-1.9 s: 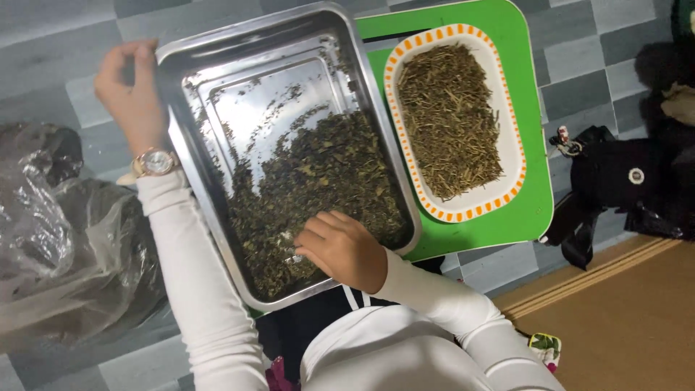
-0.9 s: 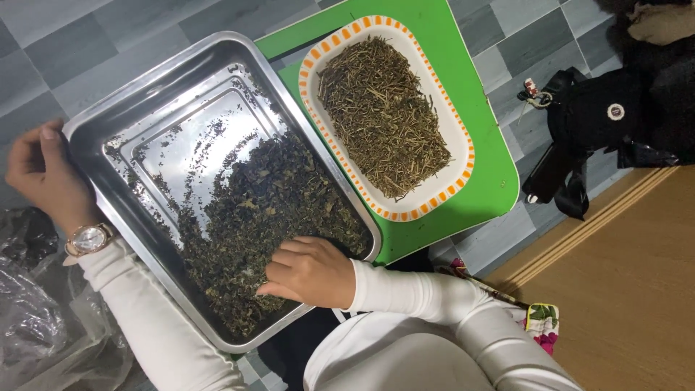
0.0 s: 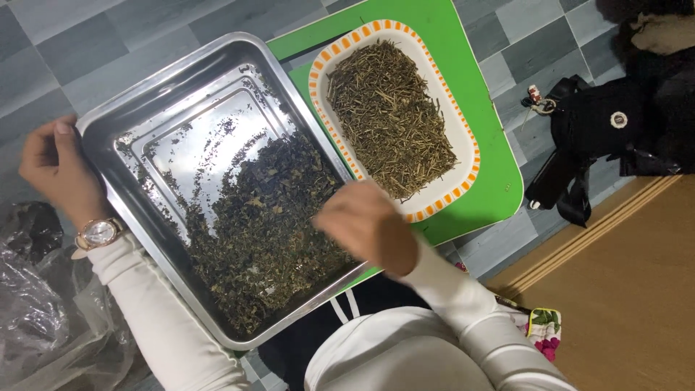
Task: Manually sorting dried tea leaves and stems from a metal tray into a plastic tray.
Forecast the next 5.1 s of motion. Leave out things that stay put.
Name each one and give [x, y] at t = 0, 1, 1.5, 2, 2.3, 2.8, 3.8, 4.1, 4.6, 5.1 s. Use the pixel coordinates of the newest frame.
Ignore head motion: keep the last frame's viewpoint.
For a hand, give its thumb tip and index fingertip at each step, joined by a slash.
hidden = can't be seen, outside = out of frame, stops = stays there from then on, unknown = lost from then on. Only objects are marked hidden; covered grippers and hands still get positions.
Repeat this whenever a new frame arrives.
right hand: [314, 225]/[318, 226] [401, 136]/[399, 135] [348, 210]/[344, 191] [398, 157]/[395, 149] [419, 172]/[414, 158] [400, 185]/[389, 130] [430, 145]/[399, 124] [416, 146]/[399, 116] [419, 158]/[407, 140] [401, 157]/[391, 144]

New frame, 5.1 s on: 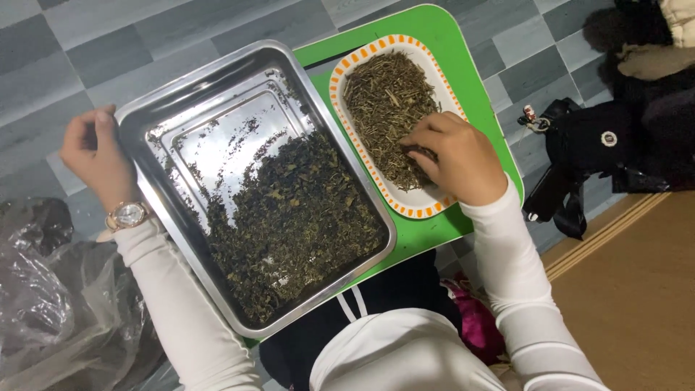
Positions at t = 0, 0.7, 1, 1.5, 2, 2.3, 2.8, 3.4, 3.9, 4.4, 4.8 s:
right hand: [415, 156]/[405, 144] [317, 243]/[312, 204] [304, 284]/[282, 284] [354, 189]/[364, 205] [356, 202]/[360, 206] [357, 199]/[343, 193] [344, 210]/[347, 206] [343, 211]/[344, 206] [392, 171]/[367, 168] [316, 223]/[317, 227] [316, 215]/[316, 222]

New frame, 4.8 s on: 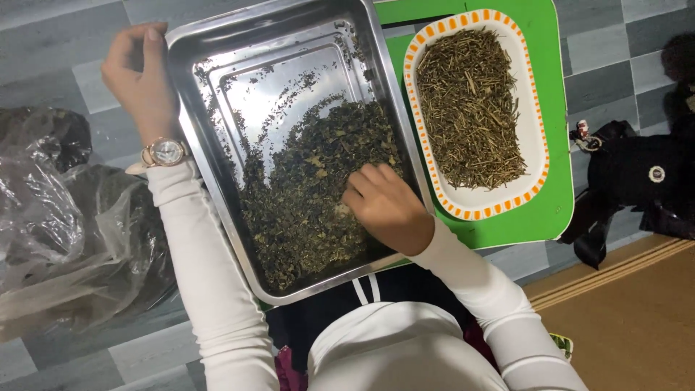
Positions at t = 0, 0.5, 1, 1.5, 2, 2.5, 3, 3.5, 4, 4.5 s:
rectangular metal tray: [299, 141] [299, 145] [302, 146] [303, 146] [303, 146] [303, 147] [304, 146] [293, 158] [294, 164] [325, 165]
left hand: [152, 32]/[166, 30] [152, 30]/[166, 31] [152, 32]/[165, 30] [151, 33]/[164, 32] [152, 31]/[166, 31] [152, 32]/[166, 32] [153, 31]/[167, 31] [159, 31]/[157, 37] [157, 41]/[164, 41] [180, 50]/[188, 47]
right hand: [355, 192]/[354, 199] [337, 208]/[329, 211] [350, 204]/[347, 202] [354, 196]/[347, 191] [347, 198]/[350, 200] [341, 208]/[344, 215] [350, 205]/[351, 202] [384, 201]/[373, 194] [494, 163]/[504, 137] [369, 239]/[368, 195]

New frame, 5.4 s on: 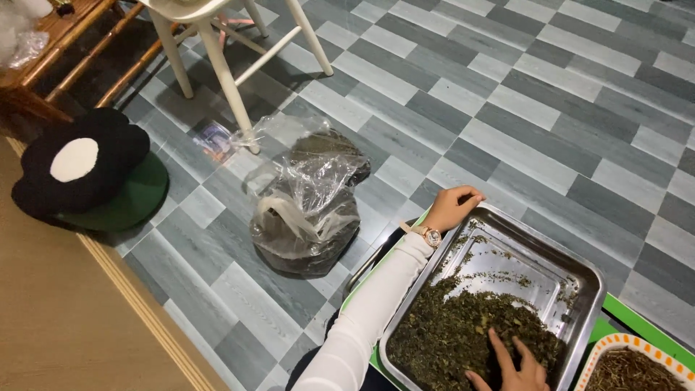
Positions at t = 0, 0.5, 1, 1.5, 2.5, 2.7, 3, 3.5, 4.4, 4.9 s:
left hand: [479, 198]/[484, 198] [472, 202]/[476, 204] [464, 204]/[443, 211] [422, 213]/[408, 221] [387, 241]/[379, 246] [419, 215]/[411, 220] [437, 215]/[430, 219] [466, 290]/[463, 287] [435, 344]/[444, 347] [430, 329]/[437, 331]
right hand: [464, 373]/[490, 329] [470, 388]/[473, 362] [461, 363]/[461, 339] [398, 361]/[410, 320] [481, 344]/[479, 334] [487, 338]/[485, 327] [493, 362]/[491, 355] outside outside [463, 332]/[462, 338]

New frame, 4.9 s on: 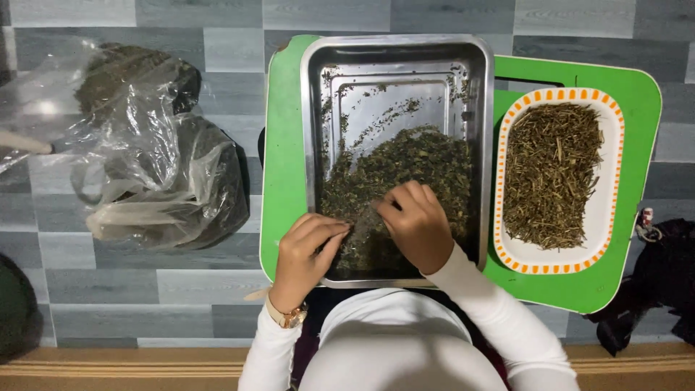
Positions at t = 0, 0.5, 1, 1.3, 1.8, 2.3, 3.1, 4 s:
left hand: [344, 231]/[350, 230] [329, 238]/[334, 242] [335, 239]/[343, 240] [345, 243]/[349, 246] [352, 237]/[358, 238] [372, 178]/[373, 173] [398, 203]/[403, 198] [396, 214]/[399, 204]
right hand: [379, 201]/[381, 209] [383, 197]/[386, 197] [399, 205]/[402, 198] [385, 177]/[385, 181] [403, 185]/[397, 184] [402, 202]/[401, 194] [408, 210]/[405, 198] [417, 206]/[411, 195]

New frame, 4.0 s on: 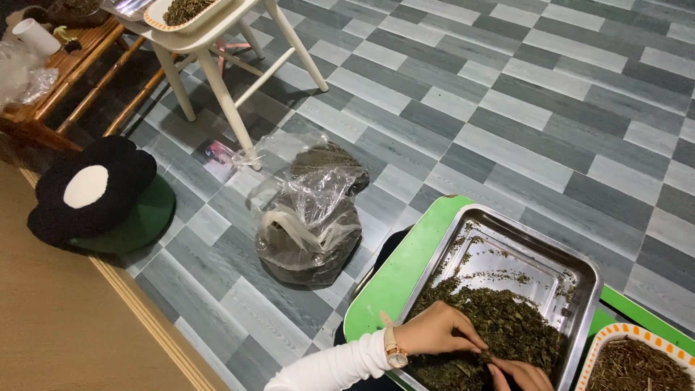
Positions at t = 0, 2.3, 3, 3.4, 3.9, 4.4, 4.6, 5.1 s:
left hand: [479, 352]/[485, 346] [471, 336]/[471, 331] [447, 323]/[452, 316] [449, 318]/[447, 311] [453, 310]/[453, 309] [462, 341]/[463, 339] [467, 353]/[469, 350] [463, 351]/[466, 352]

